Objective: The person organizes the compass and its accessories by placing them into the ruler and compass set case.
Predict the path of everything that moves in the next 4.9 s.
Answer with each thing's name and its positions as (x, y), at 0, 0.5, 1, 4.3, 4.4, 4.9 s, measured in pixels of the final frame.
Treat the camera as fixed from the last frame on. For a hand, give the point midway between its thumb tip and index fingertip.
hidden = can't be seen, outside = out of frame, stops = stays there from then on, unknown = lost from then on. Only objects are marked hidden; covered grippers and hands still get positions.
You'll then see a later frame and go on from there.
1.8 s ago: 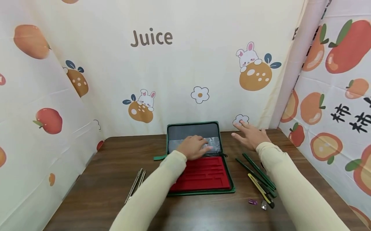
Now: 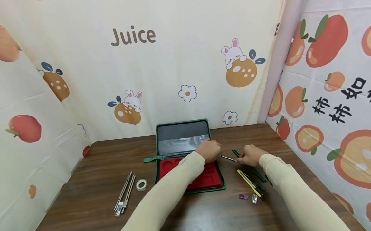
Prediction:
green pencil: (231, 159) (195, 164) (190, 170) (185, 173) stops
green pencil: (254, 169) (254, 169) (254, 169) (237, 151) (231, 150) (192, 172)
left hand: (219, 156) (187, 167) (181, 173) (160, 187) stops
right hand: (242, 164) (208, 166) (203, 172) (242, 155) (235, 155) (202, 173)

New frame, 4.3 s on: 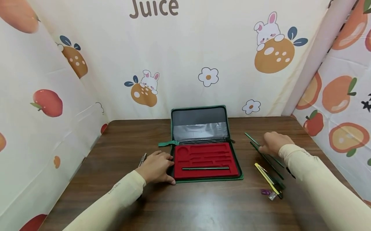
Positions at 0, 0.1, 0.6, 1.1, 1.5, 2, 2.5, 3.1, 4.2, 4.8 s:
green pencil: (260, 147) (255, 145) (209, 164) (198, 166) (200, 165) stops
green pencil: (267, 160) (267, 160) (267, 160) (267, 160) (267, 160) (267, 160) (266, 158) (265, 156) (243, 147) (204, 161)
right hand: (265, 151) (257, 150) (220, 167) (206, 170) (204, 168) (210, 166) (248, 153) (268, 158) (250, 152) (210, 163)

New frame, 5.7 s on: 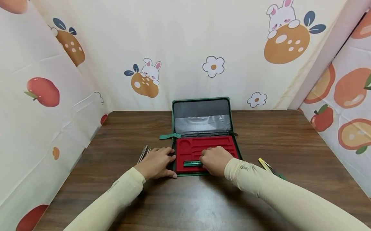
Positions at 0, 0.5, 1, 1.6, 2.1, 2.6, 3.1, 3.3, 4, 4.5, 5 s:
yellow utility knife: (264, 166) (264, 166) (264, 166) (264, 166) (265, 171) (269, 173) (264, 165) (263, 164) (254, 151) (238, 139) (218, 133)
right hand: (204, 166) (209, 161) (241, 153) (265, 160) (265, 167) (266, 171) (266, 169) (265, 168) (257, 154) (242, 144) (221, 138)

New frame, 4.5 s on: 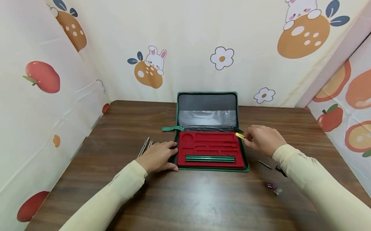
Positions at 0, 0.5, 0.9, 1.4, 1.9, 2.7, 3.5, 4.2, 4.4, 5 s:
yellow utility knife: (247, 139) (225, 131) (214, 132) (209, 136) (210, 136) (217, 137) stops
small metal compass pin: (265, 165) (265, 165) (265, 165) (265, 165) (265, 165) (265, 165) (263, 164) (264, 161) (263, 157) (245, 150)
right hand: (247, 141) (226, 135) (215, 135) (209, 138) (211, 138) (255, 141) (268, 165) (269, 166) (268, 161) (250, 153)

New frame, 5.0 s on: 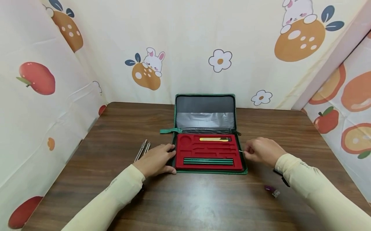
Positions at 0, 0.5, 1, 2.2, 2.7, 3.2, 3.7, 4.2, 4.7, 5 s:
small metal compass pin: (243, 152) (227, 152) stops
small black lead case: (279, 171) (279, 171) (279, 171) (279, 171) (279, 171) (279, 171) (278, 168) (271, 162) (251, 148) (234, 147)
right hand: (248, 155) (232, 155) (229, 157) (244, 155) (270, 161) (278, 170) (282, 175) (274, 166) (254, 153) (237, 150)

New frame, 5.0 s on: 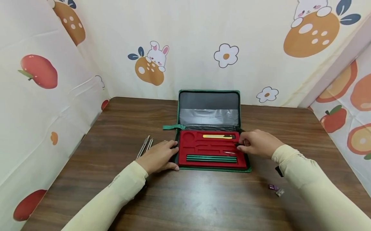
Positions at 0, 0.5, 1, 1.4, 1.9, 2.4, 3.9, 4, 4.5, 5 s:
small black lead case: (239, 145) (221, 147) (212, 151) stops
small green eraser: (296, 179) (296, 179) (296, 179) (296, 179) (296, 179) hidden (295, 176) (295, 176) (295, 174) (282, 161)
right hand: (242, 149) (223, 151) (214, 155) (215, 154) (216, 154) (235, 149) (300, 180) (299, 181) (299, 180) (285, 168)

